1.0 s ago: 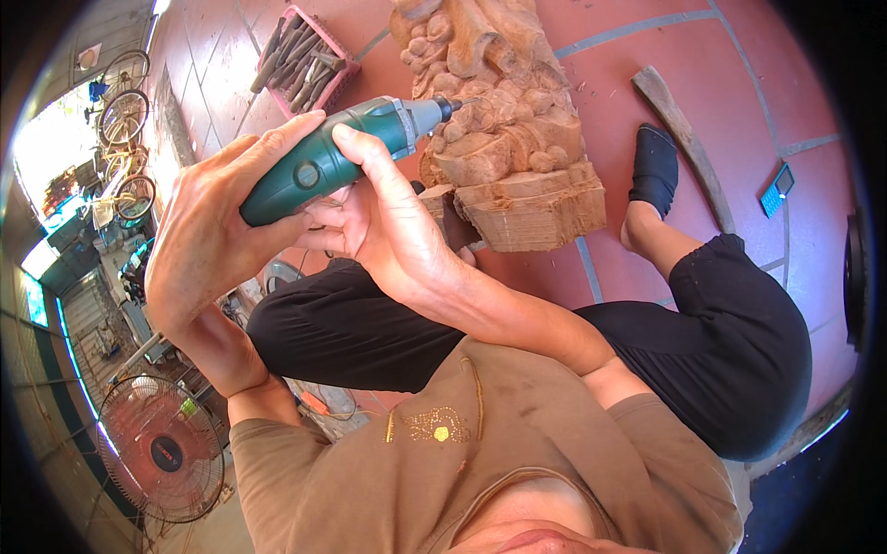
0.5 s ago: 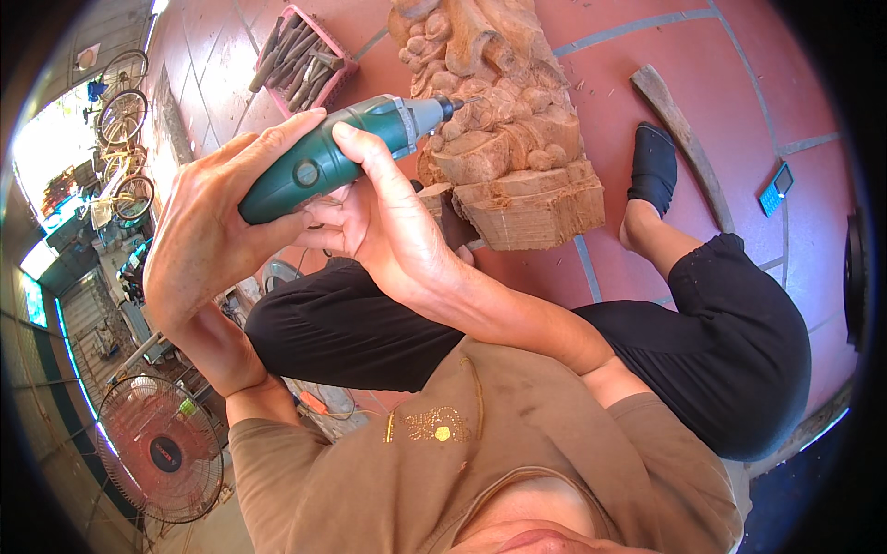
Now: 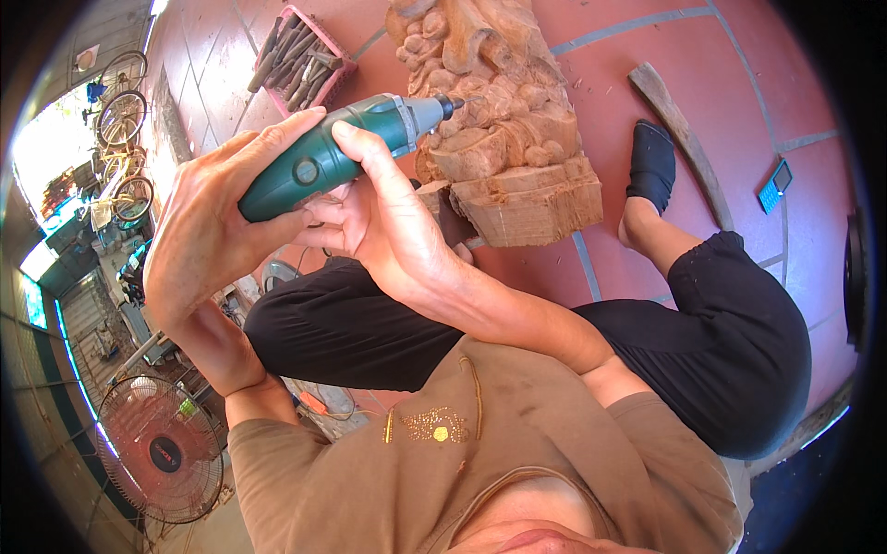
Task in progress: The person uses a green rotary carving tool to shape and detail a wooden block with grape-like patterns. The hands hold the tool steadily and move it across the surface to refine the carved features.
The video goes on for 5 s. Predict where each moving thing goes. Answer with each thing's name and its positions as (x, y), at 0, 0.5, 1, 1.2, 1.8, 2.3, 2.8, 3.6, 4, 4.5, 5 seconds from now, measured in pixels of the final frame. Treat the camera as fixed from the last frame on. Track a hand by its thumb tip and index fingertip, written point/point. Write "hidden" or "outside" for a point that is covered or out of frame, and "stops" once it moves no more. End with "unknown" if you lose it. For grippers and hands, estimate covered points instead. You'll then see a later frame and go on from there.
green rotary carving tool: (341, 150) (344, 150) (345, 152) (345, 155) (343, 162) (339, 165) (337, 157) (333, 150) (324, 157) stops
left hand: (294, 214)/(315, 111) (299, 213)/(319, 111) (298, 217)/(321, 114) (300, 218)/(321, 117) (295, 226)/(322, 120) (289, 230)/(318, 122) (288, 227)/(319, 117) (289, 229)/(331, 103) (292, 231)/(323, 102) (287, 232)/(327, 103) (288, 236)/(313, 113)
right hand: (354, 118)/(306, 142) (353, 117)/(316, 148) (355, 124)/(318, 150) (355, 131)/(315, 148) (357, 133)/(310, 154) (356, 133)/(298, 158) (358, 124)/(289, 143) (360, 110)/(278, 132) (356, 115)/(279, 131) (356, 115)/(280, 130) (351, 121)/(278, 138)

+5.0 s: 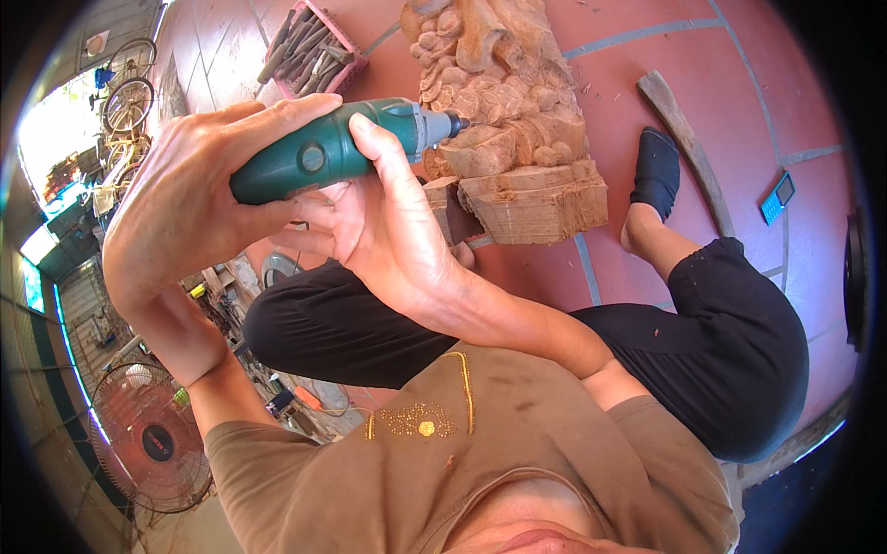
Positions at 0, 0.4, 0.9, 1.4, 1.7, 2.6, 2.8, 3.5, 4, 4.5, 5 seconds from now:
left hand: (299, 219)/(332, 99) (282, 209)/(326, 110) (282, 218)/(317, 111) (289, 215)/(324, 107) (287, 209)/(326, 106) (293, 213)/(328, 107) (295, 212)/(328, 106) (290, 223)/(324, 113) (287, 210)/(328, 109) (293, 212)/(327, 109) (295, 216)/(327, 111)
right hand: (370, 110)/(294, 123) (370, 113)/(287, 140) (353, 123)/(289, 145) (357, 121)/(295, 139) (361, 121)/(298, 136) unknown

